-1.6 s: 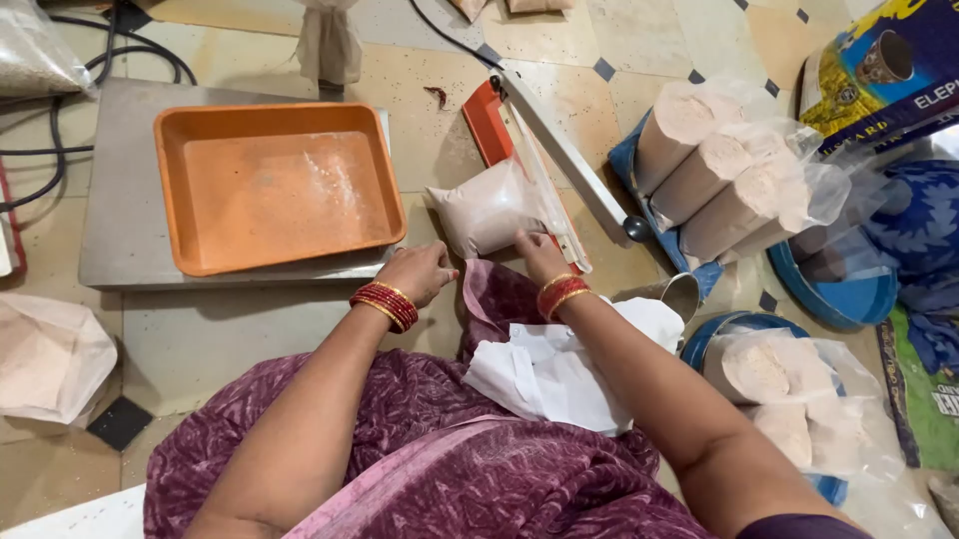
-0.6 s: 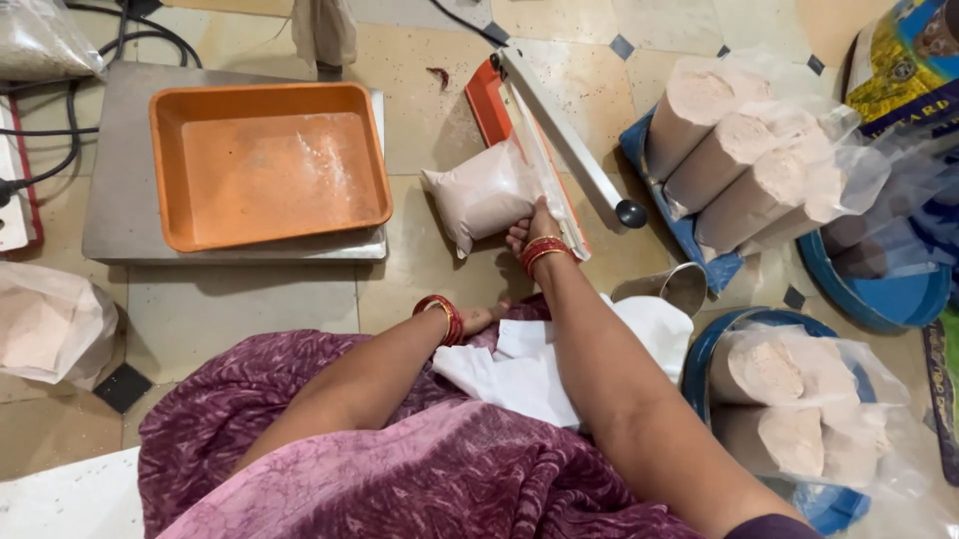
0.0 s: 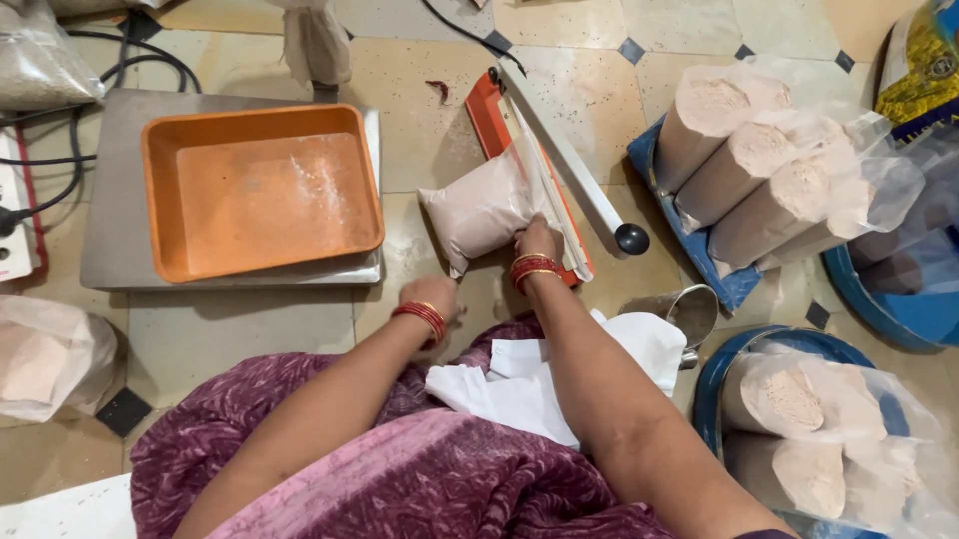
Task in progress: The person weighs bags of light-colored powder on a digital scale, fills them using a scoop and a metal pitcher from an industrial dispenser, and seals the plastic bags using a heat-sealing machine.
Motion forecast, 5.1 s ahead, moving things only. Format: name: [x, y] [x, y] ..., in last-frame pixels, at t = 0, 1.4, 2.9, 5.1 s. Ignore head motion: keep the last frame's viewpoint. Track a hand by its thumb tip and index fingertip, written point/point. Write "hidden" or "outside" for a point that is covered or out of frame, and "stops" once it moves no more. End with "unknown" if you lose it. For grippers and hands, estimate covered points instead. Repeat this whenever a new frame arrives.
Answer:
plastic bag of powder: [484, 208] [416, 229] hidden hidden
plastic bag of powder: [878, 487] hidden hidden [844, 439]
left hand: [462, 316]/[447, 307] [411, 220]/[396, 190] outside unknown
right hand: [542, 214]/[520, 238] [434, 222]/[431, 198] [458, 244]/[434, 211] [841, 454]/[838, 465]

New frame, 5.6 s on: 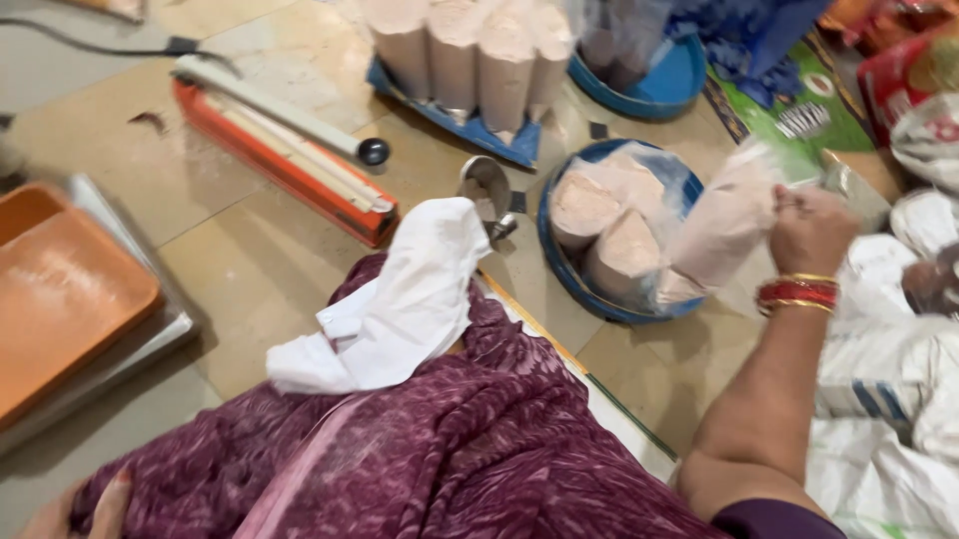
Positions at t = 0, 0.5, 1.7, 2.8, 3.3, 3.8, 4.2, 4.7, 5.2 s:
plastic bag of powder: [722, 225] hidden [36, 252] stops
steel pitcher: [485, 195] [485, 195] [485, 195] [150, 155] [64, 219] [196, 208] [209, 203] [60, 207] [130, 196]
left hand: [127, 478]/[100, 481] [164, 473]/[140, 473] [142, 465]/[120, 465] [142, 460]/[121, 463] [143, 458]/[127, 466] [137, 460]/[120, 469] [134, 457]/[115, 465] stops

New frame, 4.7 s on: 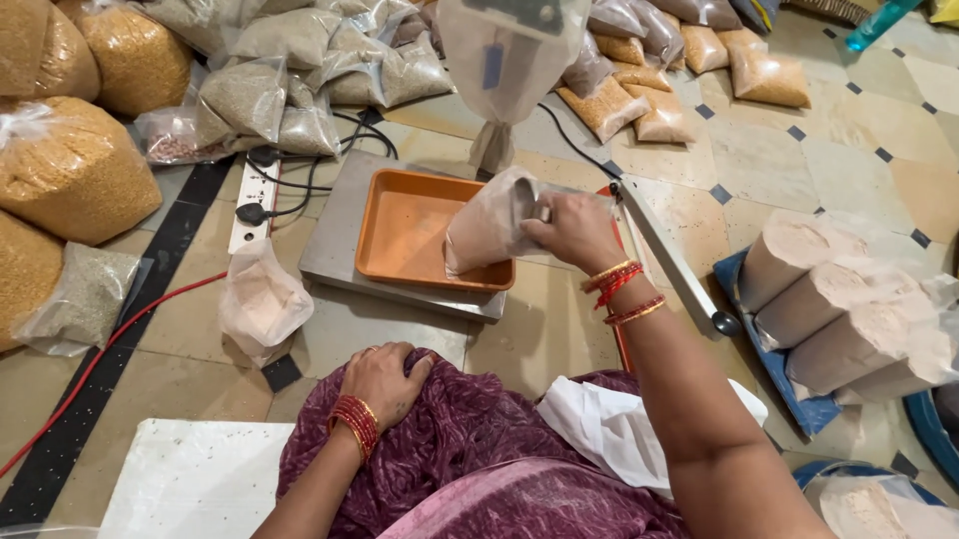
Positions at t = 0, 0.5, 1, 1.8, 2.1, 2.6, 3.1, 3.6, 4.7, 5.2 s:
plastic bag of powder: [489, 225] [489, 225] [489, 225] [489, 225] [489, 225] [489, 225] [489, 225] [489, 225] [496, 198] [498, 190]
steel pitcher: [533, 213] [580, 234] [615, 245] [795, 395] [765, 403] [769, 427] [777, 416] stops
white cloth: [617, 431] [617, 431] [617, 431] [617, 431] [617, 431] [669, 443] [638, 445] [639, 442] [649, 421] [649, 421]
left hand: [429, 358]/[409, 353] [429, 356]/[409, 353] [425, 356]/[406, 354] [363, 354]/[362, 352] [370, 357]/[365, 349] [595, 452]/[598, 392] [529, 479]/[536, 463] [516, 505]/[503, 506] [498, 235]/[497, 230] [500, 186]/[481, 186]
right hand: [531, 226]/[547, 218] [601, 226]/[607, 233] [674, 240]/[676, 255] [839, 408]/[844, 416] [788, 427]/[788, 437] [775, 460]/[786, 466] [695, 437]/[700, 426] [554, 505]/[523, 484] [537, 311]/[537, 303] [544, 298]/[541, 290]

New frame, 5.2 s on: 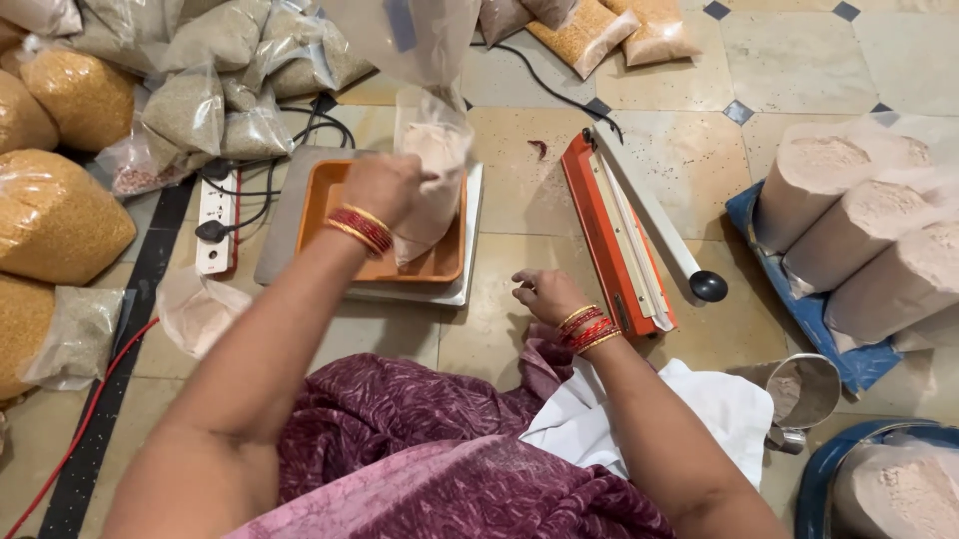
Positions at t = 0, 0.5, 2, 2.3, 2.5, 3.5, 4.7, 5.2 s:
plastic bag of powder: [427, 187] [494, 285] [557, 306] [562, 304] [563, 301] [568, 312] [577, 292] [571, 300]
left hand: [431, 180]/[411, 184] [499, 269]/[462, 266] [492, 309]/[500, 308] [492, 308]/[503, 309] [494, 307]/[502, 309] [495, 302]/[497, 309] [505, 302]/[510, 299] [505, 296]/[508, 305]
right hand: [516, 291]/[516, 280] [590, 218]/[581, 261] [594, 296]/[610, 313] [609, 377]/[624, 344] [639, 452]/[660, 403] [544, 273]/[554, 277] [689, 445]/[701, 414] [534, 321]/[534, 315]

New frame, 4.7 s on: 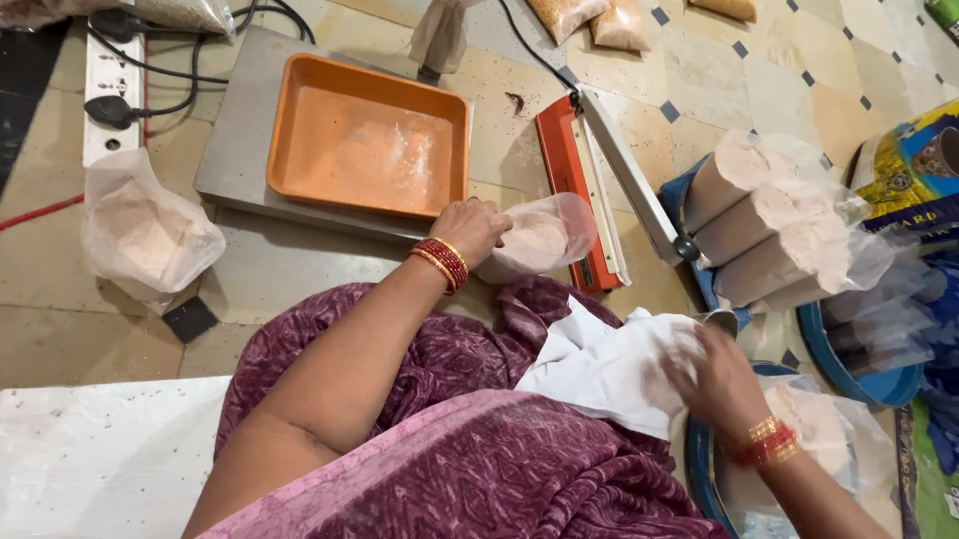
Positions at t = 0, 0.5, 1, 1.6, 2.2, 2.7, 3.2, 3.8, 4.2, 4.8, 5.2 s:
plastic bag of powder: [536, 238] [527, 240] [538, 243] [537, 240] [524, 248] [539, 245] [540, 244] [533, 244] [531, 246] [531, 250] [519, 259]
left hand: [497, 234]/[500, 231] [497, 228]/[497, 237] [498, 232]/[493, 236] [500, 232]/[491, 235] [500, 223]/[493, 230] [506, 223]/[489, 233] [510, 228]/[494, 229] [508, 229]/[517, 198] [505, 237]/[502, 221] [510, 231]/[497, 231] [501, 210]/[483, 218]
right hand: [649, 369]/[656, 345] [517, 256]/[516, 251] [623, 258]/[611, 251] [664, 416]/[664, 387] [510, 224]/[513, 218] [572, 213]/[582, 223] [613, 242]/[625, 244] [637, 396]/[639, 355] [657, 324]/[667, 278] [590, 259]/[590, 254] [581, 282]/[583, 274]

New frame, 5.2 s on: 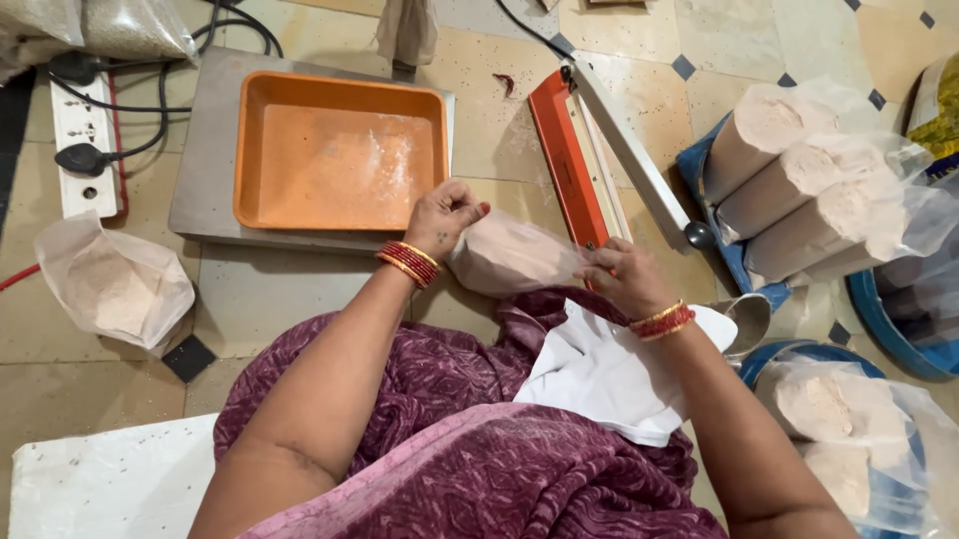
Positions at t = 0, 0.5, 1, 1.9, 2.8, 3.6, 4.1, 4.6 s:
plastic bag of powder: [512, 255] [508, 256] [495, 257] [539, 234] [553, 227] [554, 216] stops
left hand: [487, 204]/[469, 215] [481, 193]/[470, 216] [480, 190]/[470, 214] [537, 307]/[520, 292] [515, 212]/[506, 238] [532, 211]/[524, 225] stops
right hand: [581, 273]/[583, 263] [567, 271]/[574, 271] [514, 255]/[533, 249] [590, 218]/[601, 230] [602, 204]/[605, 213] [620, 226]/[630, 220] [714, 199]/[700, 198] [639, 213]/[642, 224]

